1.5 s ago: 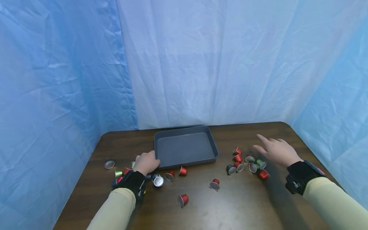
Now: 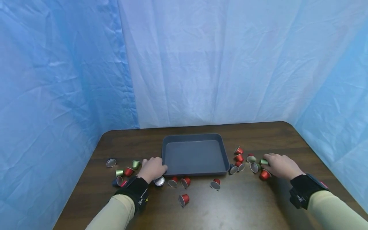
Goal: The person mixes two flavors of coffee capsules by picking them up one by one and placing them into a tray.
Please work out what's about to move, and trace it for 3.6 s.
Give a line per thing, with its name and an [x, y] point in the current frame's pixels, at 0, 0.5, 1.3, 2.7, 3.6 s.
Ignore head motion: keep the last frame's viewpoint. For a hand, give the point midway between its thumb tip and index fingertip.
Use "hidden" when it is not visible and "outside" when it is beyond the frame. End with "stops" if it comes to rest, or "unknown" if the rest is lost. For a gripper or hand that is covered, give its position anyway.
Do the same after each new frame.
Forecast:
green coffee capsule: [265, 162] [265, 162] [265, 156] [246, 147] [230, 157]
right hand: [261, 165] [262, 164] [261, 159] [243, 149] [228, 160]

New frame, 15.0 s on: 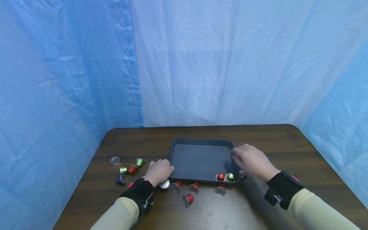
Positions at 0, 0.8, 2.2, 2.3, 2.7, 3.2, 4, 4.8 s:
red coffee capsule: [257, 160] [257, 160] [255, 160] [255, 160] [255, 159] [252, 154] [242, 151] [235, 153]
right hand: [230, 156] [253, 153] [250, 162] [250, 162] [249, 161] [249, 157] [238, 152] [230, 154]

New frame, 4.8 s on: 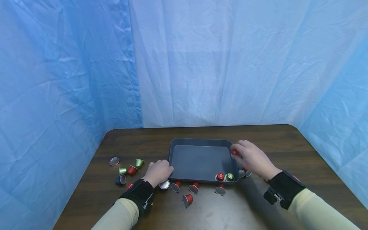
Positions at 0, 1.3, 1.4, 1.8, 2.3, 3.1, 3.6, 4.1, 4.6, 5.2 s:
red coffee capsule: [235, 153] [223, 162] [222, 162] [216, 166] [212, 172] [211, 174] stops
right hand: [229, 154] [219, 164] [218, 165] [212, 168] [208, 173] [206, 175] [206, 176] [207, 175] [214, 167] [234, 158]

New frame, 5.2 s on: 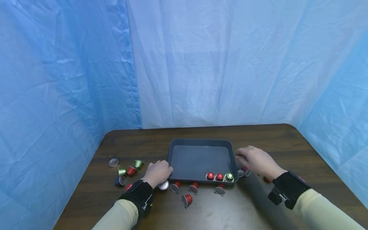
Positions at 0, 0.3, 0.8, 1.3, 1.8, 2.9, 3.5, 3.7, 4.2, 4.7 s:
green coffee capsule: [259, 169] [259, 169] [259, 169] [259, 169] [259, 169] [256, 168] [255, 161] [253, 158] [247, 156] [242, 156]
right hand: [233, 158] [239, 158] [248, 156] [254, 162] [253, 164] [251, 170] [249, 162] [247, 159] [241, 157] [236, 159]

